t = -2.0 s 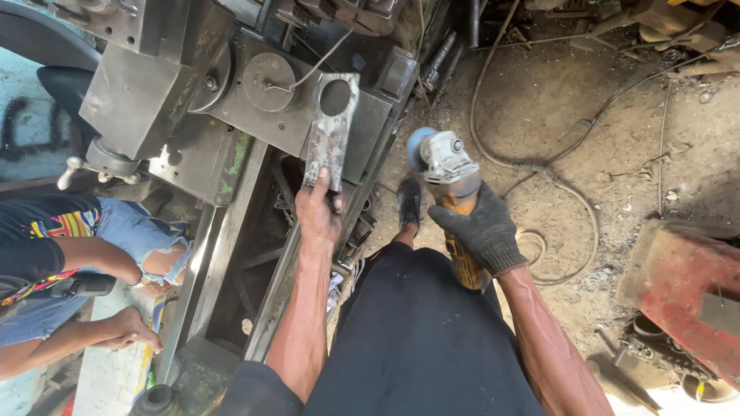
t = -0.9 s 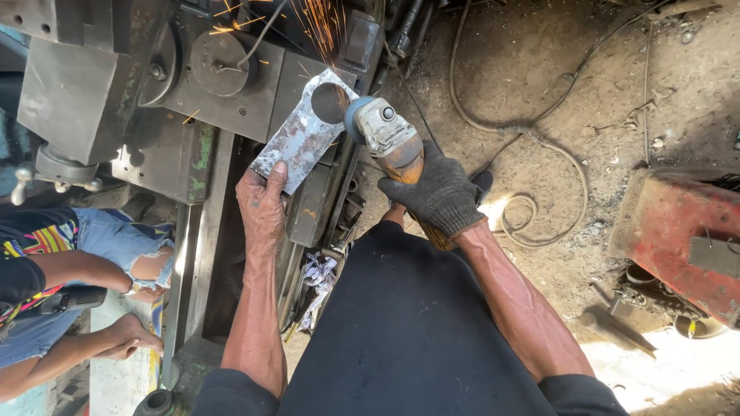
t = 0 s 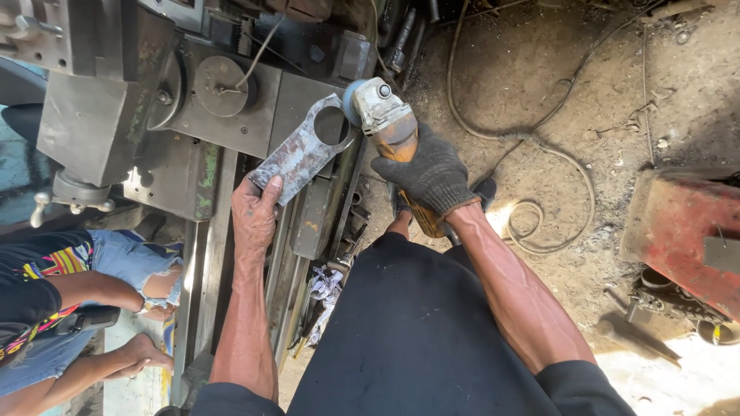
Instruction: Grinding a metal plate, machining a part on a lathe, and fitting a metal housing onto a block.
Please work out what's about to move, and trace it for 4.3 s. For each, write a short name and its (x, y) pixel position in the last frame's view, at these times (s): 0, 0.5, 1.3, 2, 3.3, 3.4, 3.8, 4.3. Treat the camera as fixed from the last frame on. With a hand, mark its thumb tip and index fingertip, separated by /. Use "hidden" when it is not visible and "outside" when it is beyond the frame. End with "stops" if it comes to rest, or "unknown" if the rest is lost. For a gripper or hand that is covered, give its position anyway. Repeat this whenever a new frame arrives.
flat metal plate with round hole: (301, 151) (297, 152) (307, 117) (307, 117) (293, 128) (295, 127) (403, 130) (592, 184)
orange angle grinder: (397, 144) (378, 133) (464, 128) (464, 169) (226, 182) (224, 180) (278, 192) (318, 126)
left hand: (282, 169)/(280, 177) (279, 169)/(279, 168) (457, 244)/(434, 186) (458, 235)/(444, 191) (262, 170)/(252, 195) (259, 171)/(251, 194) (317, 214)/(275, 213) (323, 171)/(290, 138)
right hand: (367, 160)/(405, 130) (344, 155)/(385, 119) (439, 116)/(456, 113) (460, 152)/(459, 152) (314, 100)/(327, 105) (317, 101)/(329, 107) (450, 114)/(445, 133) (656, 182)/(632, 198)

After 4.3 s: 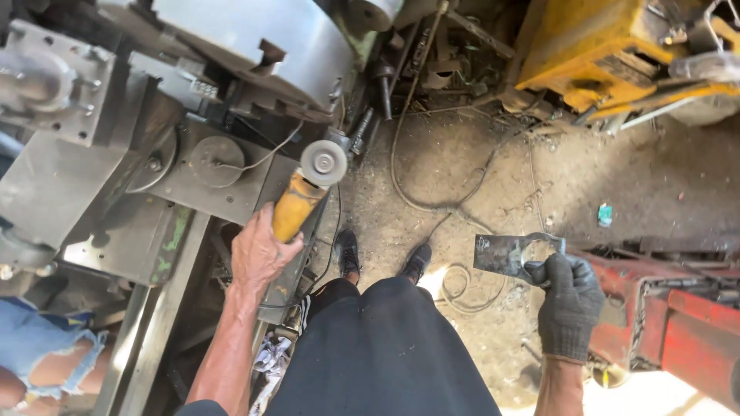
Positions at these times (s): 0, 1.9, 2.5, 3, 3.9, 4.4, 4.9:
flat metal plate with round hole: (518, 255) (569, 292) (708, 294) outside outside outside outside
left hand: (302, 236)/(272, 205) (333, 229)/(295, 180) (667, 279)/(657, 266) outside outside outside outside
right hand: (556, 255)/(544, 266) (638, 309)/(622, 317) outside outside outside outside outside

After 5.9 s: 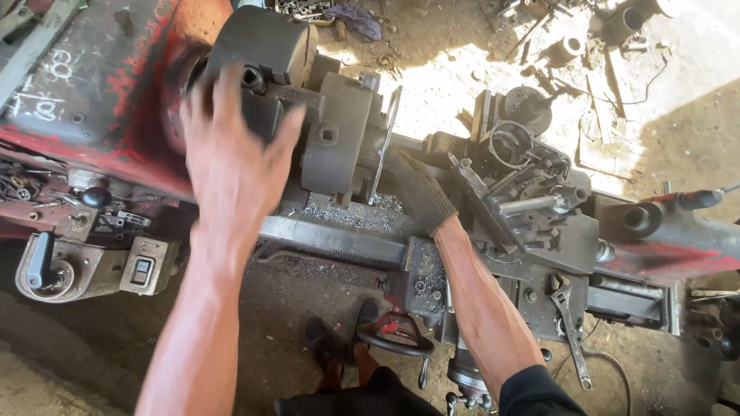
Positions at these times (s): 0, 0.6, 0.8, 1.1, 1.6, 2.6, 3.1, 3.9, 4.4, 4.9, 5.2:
flat metal plate with round hole: (385, 144) (381, 144) (380, 140) (379, 140) (393, 126) (395, 127) (406, 116) (400, 118) (392, 109) stops
stacked steel lathe chuck assembly: (283, 113) (279, 121) (283, 116) (283, 118) (273, 95) (269, 98) (263, 100) (256, 100) (277, 121) (283, 112) (292, 116)
left hand: (302, 110)/(236, 68) (312, 39)/outside (310, 58)/(224, 4) (297, 82)/(208, 22) (308, 111)/(236, 73) (310, 126)/(233, 89) (298, 132)/(221, 95) (284, 133)/(223, 95) (288, 127)/(199, 93) stops
right hand: (386, 150)/(369, 163) (375, 146)/(380, 173) (377, 152)/(380, 169) (375, 155)/(370, 137) (387, 165)/(401, 120) (391, 163)/(402, 121) (397, 149)/(400, 123) (394, 134)/(390, 116) (382, 133)/(373, 125) (379, 139)/(372, 119) (378, 138)/(373, 119)

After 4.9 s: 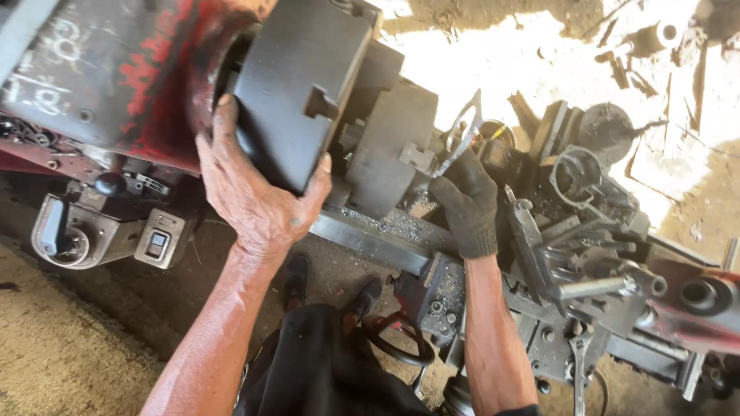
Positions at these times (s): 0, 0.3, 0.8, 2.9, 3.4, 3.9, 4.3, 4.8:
flat metal plate with round hole: (454, 144) (456, 150) (443, 228) hidden hidden hidden (75, 30) (75, 30)
stacked steel lathe chuck assembly: (324, 106) (332, 110) (346, 142) (346, 142) (346, 142) (303, 107) (330, 122) (323, 118)
steel rod-handled chuck key: hidden hidden hidden (670, 348) (667, 347) (627, 346) outside (445, 317)
left hand: (327, 155)/(227, 105) (327, 155)/(227, 106) (355, 297)/(276, 194) unknown
right hand: (431, 176)/(427, 148) (430, 175)/(428, 148) (397, 266)/(392, 253) (637, 331)/(628, 339) (639, 338)/(637, 339) (614, 355)/(611, 358) outside (420, 353)/(416, 335)

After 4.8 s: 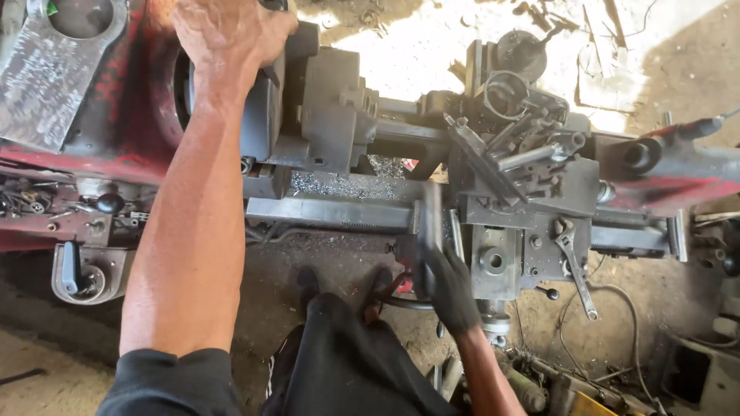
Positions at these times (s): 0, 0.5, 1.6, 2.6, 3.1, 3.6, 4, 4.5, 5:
stacked steel lathe chuck assembly: (277, 98) (280, 100) (271, 100) (263, 94) (267, 88) (265, 95) (269, 92) (268, 100) (271, 85)
steel rod-handled chuck key: (431, 229) (394, 137) (384, 140) (391, 144) (396, 140) (394, 148) (397, 144) stops
left hand: (281, 21)/(247, 18) (280, 19)/(249, 20) (273, 25)/(251, 20) (213, 144)/(171, 114) (282, 106)/(171, 73) (213, 171)/(186, 149) (289, 60)/(177, 22) (249, 175)/(226, 160) (285, 90)/(185, 29)
right hand: (421, 267)/(412, 251) (390, 141)/(375, 154) (369, 155)/(371, 153) (387, 154)/(381, 160) (392, 158)/(385, 168) (391, 160)/(385, 169) (394, 157)/(387, 166) (387, 150)/(380, 158) (391, 150)/(383, 162)

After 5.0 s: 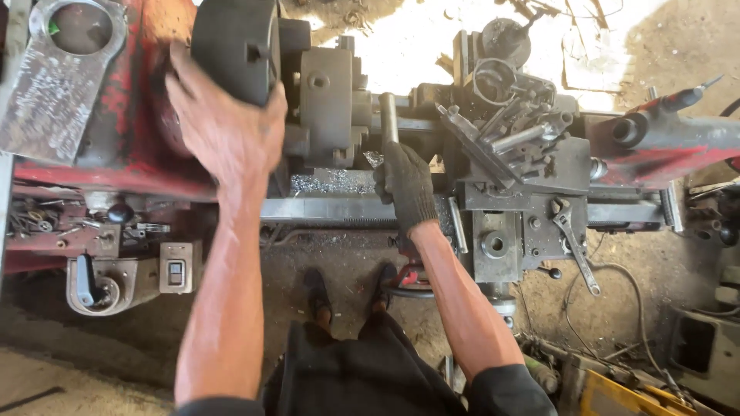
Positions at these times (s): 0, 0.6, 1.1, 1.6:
stacked steel lathe chuck assembly: (264, 95) (262, 106) (259, 109) hidden
steel rod-handled chuck key: (390, 138) (385, 133) (388, 134) (415, 211)
left hand: (276, 98)/(177, 49) (278, 252)/(230, 230) (270, 272)/(231, 255) (291, 286)/(270, 269)
right hand: (384, 147)/(378, 160) (378, 143)/(372, 146) (383, 146)/(374, 158) (421, 231)/(422, 253)

